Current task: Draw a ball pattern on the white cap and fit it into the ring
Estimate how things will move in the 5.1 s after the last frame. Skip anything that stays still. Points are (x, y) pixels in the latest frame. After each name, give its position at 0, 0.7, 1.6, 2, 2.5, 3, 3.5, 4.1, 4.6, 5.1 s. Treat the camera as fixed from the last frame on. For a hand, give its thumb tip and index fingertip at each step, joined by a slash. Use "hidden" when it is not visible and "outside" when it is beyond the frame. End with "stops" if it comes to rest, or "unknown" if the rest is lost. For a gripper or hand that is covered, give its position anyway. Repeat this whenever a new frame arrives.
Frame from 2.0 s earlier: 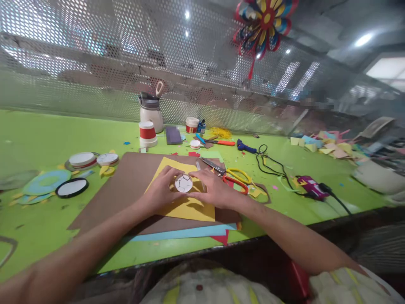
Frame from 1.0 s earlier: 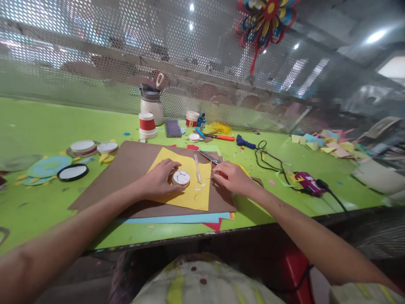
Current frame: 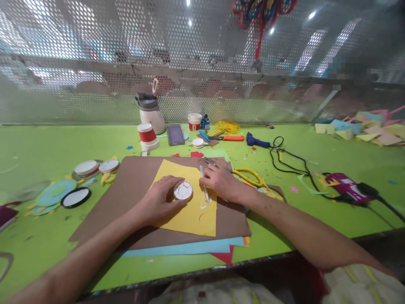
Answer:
white cap with red-striped ring: (183, 191) (184, 193) (188, 182) (185, 183) (186, 185) (193, 179) (190, 183) (186, 189) stops
translucent white pen: (204, 183) (204, 177) hidden hidden hidden (154, 187) (153, 188) (159, 187) (158, 187) (154, 188)
left hand: (187, 198)/(184, 183) (167, 198)/(178, 176) (182, 193)/(184, 174) (184, 198)/(188, 180) (186, 196)/(187, 181) (187, 199)/(187, 181) (188, 198)/(183, 178) (190, 197)/(185, 182) stops
right hand: (204, 179)/(204, 184) (213, 167)/(205, 166) (188, 194)/(191, 176) (187, 197)/(188, 177) (190, 196)/(188, 177) (194, 188)/(194, 173) (189, 193)/(193, 175) (188, 201)/(187, 180) (188, 200)/(188, 182) (189, 198)/(188, 184)

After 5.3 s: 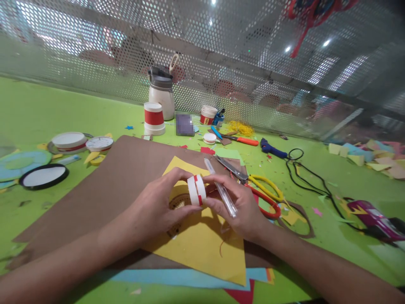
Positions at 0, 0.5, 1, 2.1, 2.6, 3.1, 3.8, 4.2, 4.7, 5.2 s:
white cap with red-striped ring: (197, 190) (196, 191) (200, 190) (200, 192) (190, 188) (196, 195) (207, 187) (202, 190) (198, 194) (198, 192)
translucent white pen: (221, 188) (222, 188) (229, 188) (227, 190) (218, 180) hidden hidden hidden hidden hidden
left hand: (202, 204)/(194, 183) (202, 204)/(192, 182) (201, 205)/(192, 177) (195, 210)/(194, 180) (187, 204)/(193, 176) (192, 206)/(202, 173) (195, 197)/(198, 183) (198, 195)/(196, 189) (191, 181)/(201, 188) (192, 194)/(206, 174)
right hand: (201, 203)/(200, 184) (200, 204)/(201, 183) (202, 205)/(208, 181) (202, 205)/(205, 184) (220, 185)/(208, 179) (199, 217)/(192, 171) (194, 200)/(205, 173) (189, 208)/(199, 175) (194, 214)/(199, 175) (202, 209)/(211, 174)

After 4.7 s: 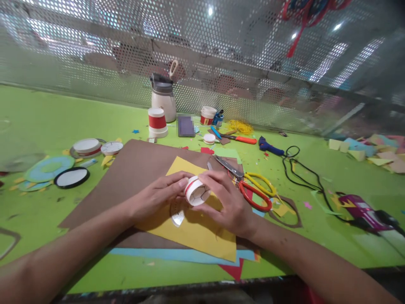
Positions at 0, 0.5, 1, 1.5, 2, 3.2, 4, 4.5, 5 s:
left hand: (190, 181)/(199, 185) (190, 192)/(203, 174) (192, 195)/(203, 174) (191, 196)/(201, 177) (189, 200)/(200, 175) (195, 197)/(202, 176) (197, 195)/(204, 177) (196, 194)/(203, 175) (194, 192)/(201, 174)
right hand: (194, 207)/(196, 176) (201, 203)/(205, 175) (204, 200)/(203, 179) (203, 201)/(202, 177) (202, 207)/(206, 174) (200, 200)/(202, 177) (199, 198)/(202, 178) (199, 196)/(203, 176) (196, 199)/(202, 176)

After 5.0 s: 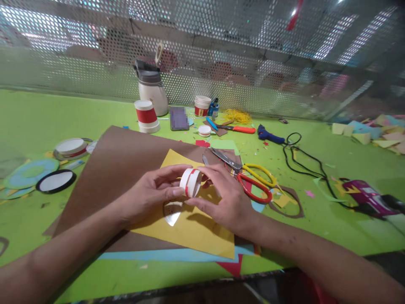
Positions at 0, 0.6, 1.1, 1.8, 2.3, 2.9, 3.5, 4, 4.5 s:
white cap with red-striped ring: (191, 182) (192, 182) (191, 182) (183, 172) (185, 179) (185, 183) stops
left hand: (185, 190)/(194, 170) (185, 189)/(195, 170) (184, 189)/(194, 170) (175, 169)/(187, 166) (179, 171)/(196, 182) (183, 173)/(194, 181) (183, 173)/(196, 183) (183, 174)/(194, 181) (192, 190)/(199, 179)
right hand: (188, 197)/(194, 173) (187, 196)/(193, 173) (187, 194)/(193, 173) (196, 183)/(195, 163) (189, 189)/(182, 170) (192, 180)/(185, 176) (193, 186)/(188, 172) (193, 190)/(195, 193) (195, 186)/(199, 191)

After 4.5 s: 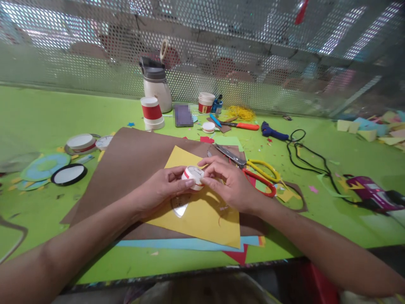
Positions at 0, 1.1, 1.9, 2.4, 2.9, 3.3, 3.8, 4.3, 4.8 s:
white cap with red-striped ring: (193, 178) (193, 179) (195, 180) (193, 178) (194, 178) (194, 178) (192, 173) (193, 179) (194, 187)
left hand: (200, 183)/(204, 173) (206, 192)/(206, 173) (208, 193)/(208, 173) (206, 190)/(206, 169) (207, 188)/(203, 166) (205, 189)/(202, 167) (198, 182)/(195, 159) (195, 194)/(196, 162) (186, 196)/(194, 163)
right hand: (201, 180)/(205, 184) (201, 183)/(207, 187) (201, 184)/(208, 188) (199, 183)/(206, 188) (199, 182)/(204, 187) (198, 184)/(203, 187) (204, 176)/(204, 173) (198, 193)/(198, 165) (202, 200)/(199, 171)

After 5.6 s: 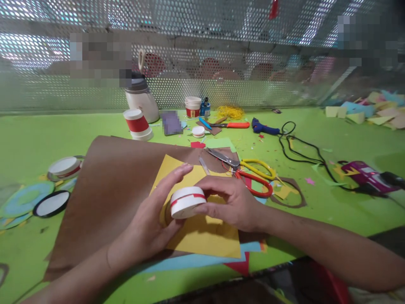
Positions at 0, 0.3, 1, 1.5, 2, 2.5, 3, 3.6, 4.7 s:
white cap with red-striped ring: (188, 203) (192, 191) (192, 191) (193, 188) (196, 198) (187, 190) (188, 195) (191, 195) (180, 182)
left hand: (184, 212)/(186, 172) (180, 212)/(189, 179) (180, 199)/(191, 182) (182, 195)/(192, 179) (188, 197)/(191, 201) (188, 196)/(192, 173) (195, 203)/(196, 179) (196, 202)/(199, 179) (176, 178)/(186, 177)
right hand: (190, 214)/(189, 202) (192, 208)/(192, 194) (193, 208)/(196, 197) (192, 206)/(197, 193) (197, 202)/(192, 194) (192, 207)/(184, 177) (192, 209)/(183, 186) (193, 210)/(185, 188) (203, 179)/(199, 176)

